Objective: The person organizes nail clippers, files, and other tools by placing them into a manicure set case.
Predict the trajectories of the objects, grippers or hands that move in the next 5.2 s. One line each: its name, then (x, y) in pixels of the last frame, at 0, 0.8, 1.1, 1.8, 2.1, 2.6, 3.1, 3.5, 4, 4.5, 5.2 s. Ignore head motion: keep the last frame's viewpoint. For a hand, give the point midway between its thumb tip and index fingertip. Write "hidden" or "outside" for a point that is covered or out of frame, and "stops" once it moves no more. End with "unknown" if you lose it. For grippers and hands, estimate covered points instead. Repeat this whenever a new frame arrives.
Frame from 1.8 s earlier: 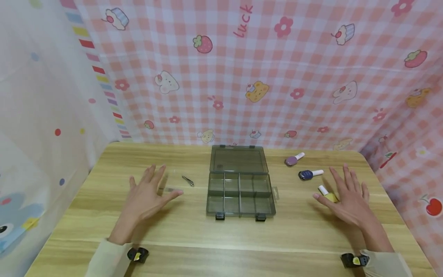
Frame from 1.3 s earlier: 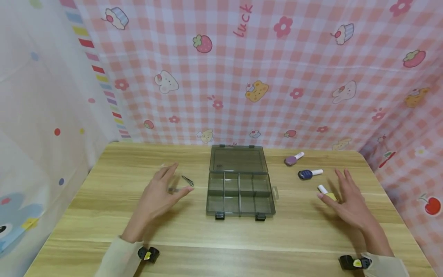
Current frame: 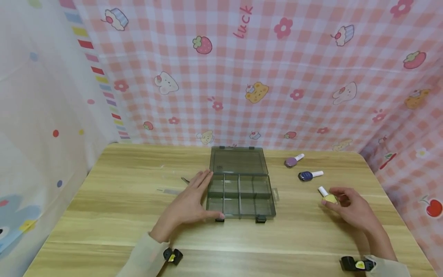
yellow nail polish bottle: (327, 195) (327, 195) (326, 194) (311, 187) (304, 182) (289, 173) (277, 171) (265, 176) (258, 184) (253, 186) (253, 186)
right hand: (319, 194) (321, 195) (320, 194) (307, 188) (300, 183) (285, 175) (274, 173) (264, 177) (260, 180) (262, 177) (287, 165)

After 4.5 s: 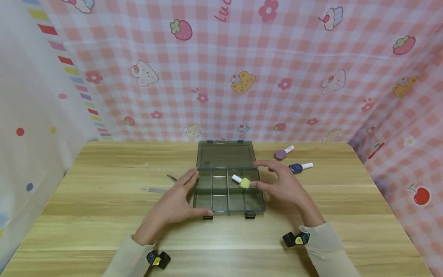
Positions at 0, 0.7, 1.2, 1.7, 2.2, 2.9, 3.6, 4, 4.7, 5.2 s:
dark blue nail polish bottle: (300, 168) (300, 168) (299, 169) (299, 169) (299, 169) (296, 168) (283, 167) (275, 167) (262, 171) (257, 173)
right hand: (251, 172) (277, 159) (288, 163) (292, 167) (293, 167) (289, 165) (276, 164) (268, 164) (256, 168) (250, 172)

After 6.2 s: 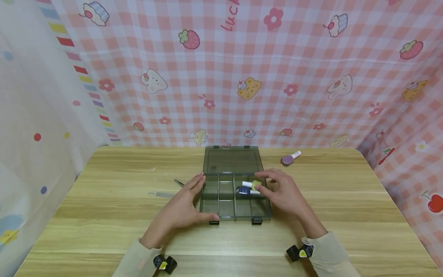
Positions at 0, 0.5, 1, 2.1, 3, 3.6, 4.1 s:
right hand: (253, 179) (259, 170) (265, 168) (281, 157) (285, 157) (289, 162) (287, 162)

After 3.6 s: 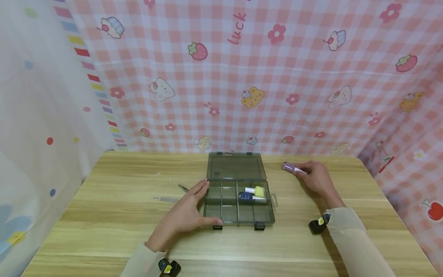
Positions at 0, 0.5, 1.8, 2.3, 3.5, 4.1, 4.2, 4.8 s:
purple nail polish bottle: (292, 168) (291, 169) (273, 175) (264, 181) (251, 190) stops
right hand: (291, 168) (289, 168) (272, 175) (263, 179) (256, 181) (259, 191) (260, 193) (261, 195)

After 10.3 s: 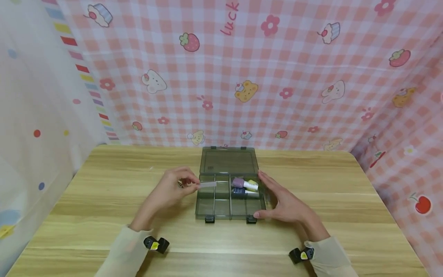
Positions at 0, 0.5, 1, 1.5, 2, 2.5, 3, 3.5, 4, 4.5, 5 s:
translucent nail file: (203, 185) (220, 185) (238, 187) (249, 194) (247, 204) stops
left hand: (200, 185) (216, 186) (232, 187) (244, 192) (246, 190) (237, 182) (219, 175) (198, 174) (187, 181) (182, 184) (182, 184)

